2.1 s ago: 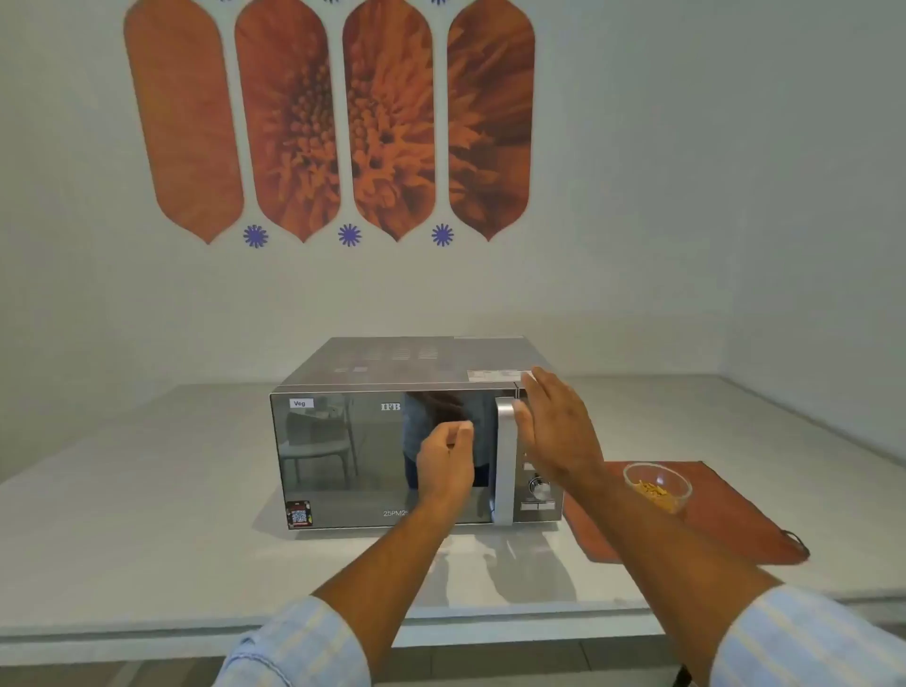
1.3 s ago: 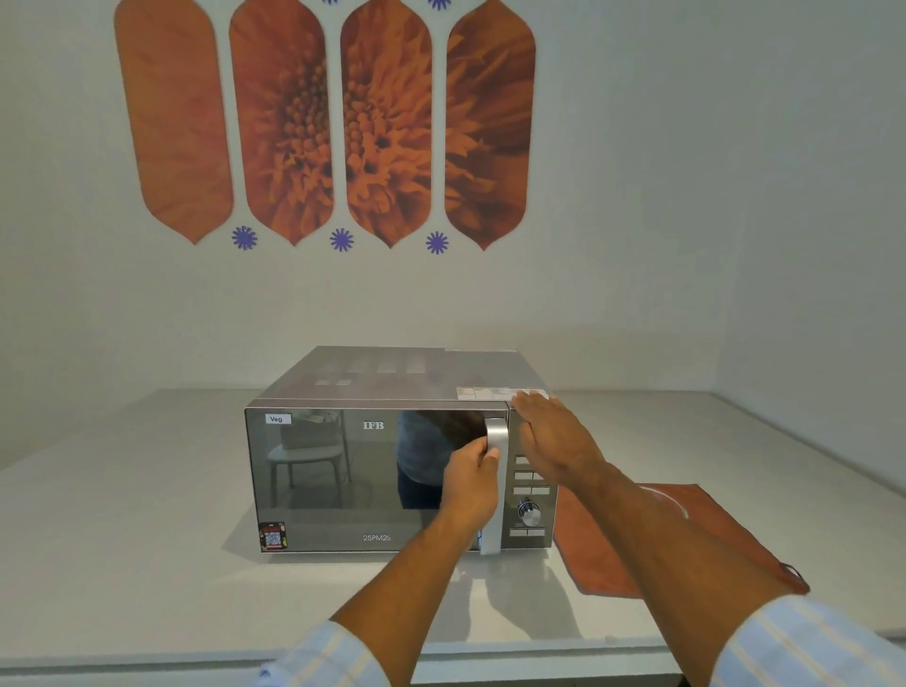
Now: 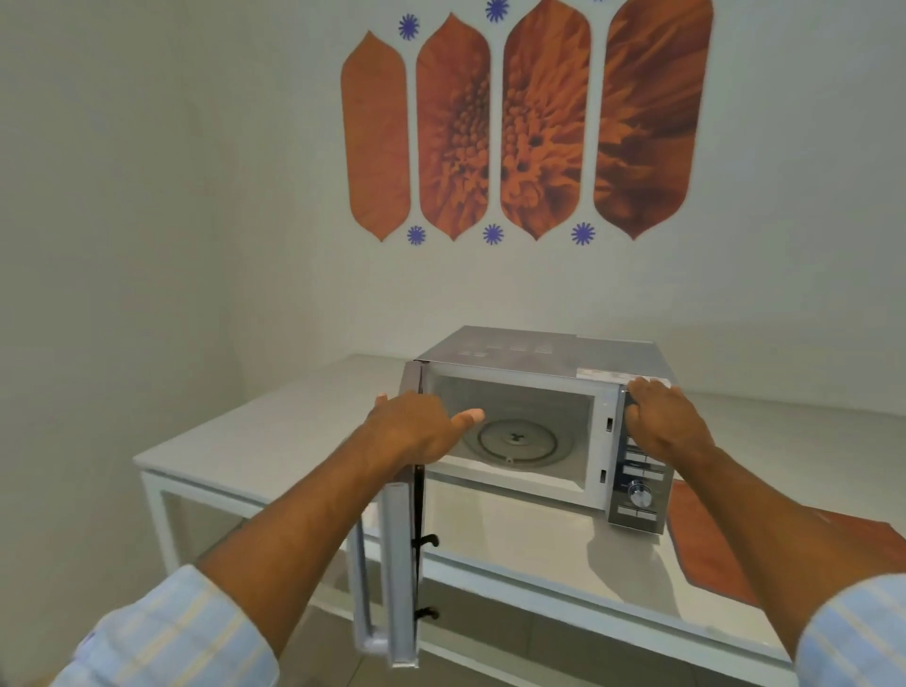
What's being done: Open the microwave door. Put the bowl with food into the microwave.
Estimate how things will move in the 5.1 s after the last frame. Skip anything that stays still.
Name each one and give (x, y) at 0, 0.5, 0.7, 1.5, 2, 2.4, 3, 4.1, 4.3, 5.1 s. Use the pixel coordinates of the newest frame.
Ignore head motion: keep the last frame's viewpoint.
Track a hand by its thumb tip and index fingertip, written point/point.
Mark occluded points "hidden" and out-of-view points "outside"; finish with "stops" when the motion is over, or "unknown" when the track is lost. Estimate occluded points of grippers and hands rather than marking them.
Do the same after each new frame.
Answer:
microwave door: (406, 489) (352, 493) (345, 492) (344, 469) stops
glass bowl with yellow food: (794, 522) (794, 522) (794, 522) (794, 522) (794, 522) (794, 522) (793, 531) (703, 526) (651, 521) (520, 449)
left hand: (485, 406)/(437, 449) (431, 444)/(362, 437) (416, 442)/(352, 402) (452, 410)/(418, 384) (679, 419)/(681, 410) (750, 457)/(737, 445) (759, 509)/(758, 507) (652, 483)/(694, 503) (602, 481)/(642, 496) (482, 416)/(504, 430)
right hand: (635, 403)/(632, 400) (634, 408)/(631, 398) (633, 413)/(630, 399) (623, 417)/(632, 387) (755, 429)/(779, 403) (820, 479)/(849, 464) (834, 526)/(812, 517) (745, 519)/(741, 507) (691, 516)/(700, 506) (544, 443)/(564, 433)

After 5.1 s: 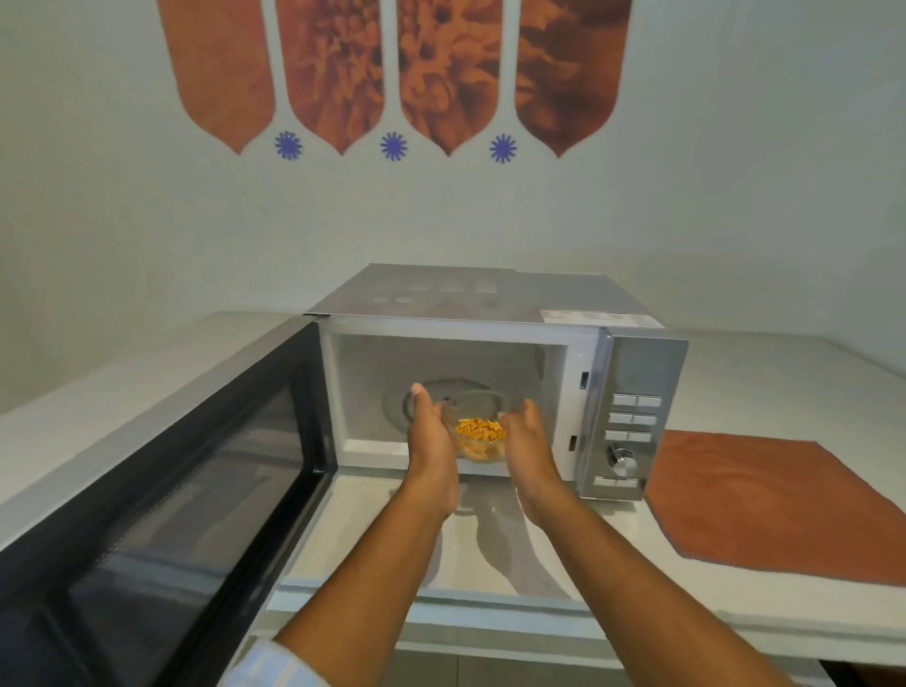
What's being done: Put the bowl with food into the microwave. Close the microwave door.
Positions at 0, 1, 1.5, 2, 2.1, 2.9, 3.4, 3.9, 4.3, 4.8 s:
microwave door: (184, 496) (184, 496) (184, 496) (184, 496) (184, 496) (184, 496) (216, 514) (313, 500) (408, 470) (439, 423)
glass bowl with yellow food: (480, 429) (458, 386) (453, 392) (453, 392) (453, 392) (453, 392) (453, 392) (453, 392) hidden hidden
left hand: (419, 387)/(446, 400) (406, 340)/(426, 361) (376, 344)/(384, 370) (395, 386)/(394, 372) (396, 391)/(390, 373) (221, 322)/(219, 278) (193, 424)/(141, 474) (313, 417)/(303, 484) (464, 400)/(455, 359) (513, 351)/(495, 335)
right hand: (505, 413)/(524, 395) (472, 361)/(478, 362) (484, 358)/(507, 343) (483, 389)/(508, 357) (486, 396)/(510, 358) (606, 345)/(627, 320) (604, 372)/(629, 338) (616, 369)/(632, 341) (625, 345)/(629, 358) (625, 320)/(615, 355)

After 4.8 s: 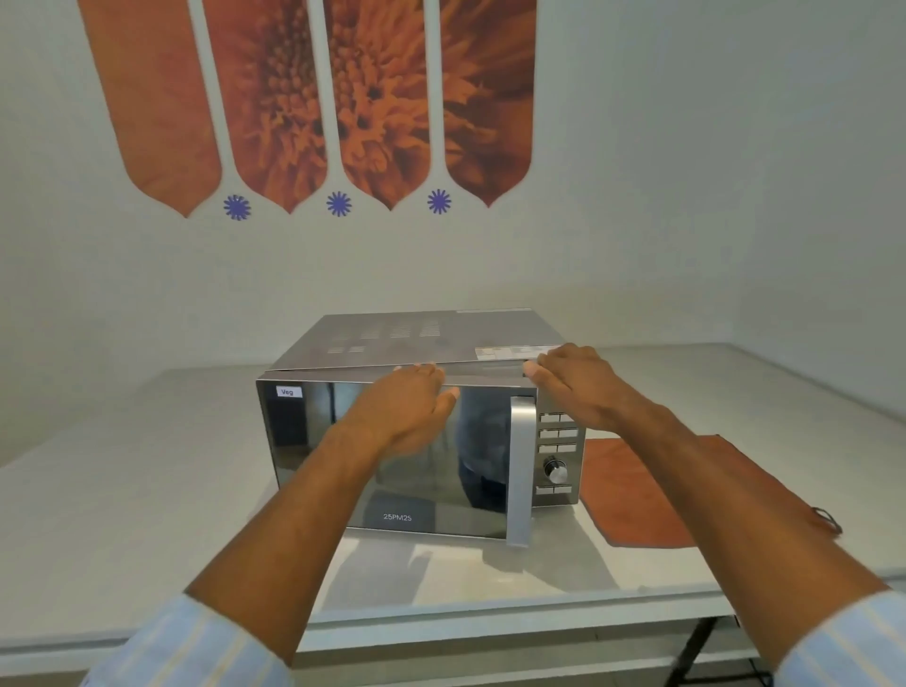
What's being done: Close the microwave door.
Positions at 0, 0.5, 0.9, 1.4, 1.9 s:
left hand: (449, 389)/(436, 375) (444, 389)/(438, 365) (446, 389)/(437, 367) (466, 390)/(442, 357) (465, 392)/(441, 355)
right hand: (533, 356)/(535, 382) (528, 373)/(547, 381) (528, 369)/(545, 380) (533, 363)/(547, 366) (536, 368)/(545, 368)

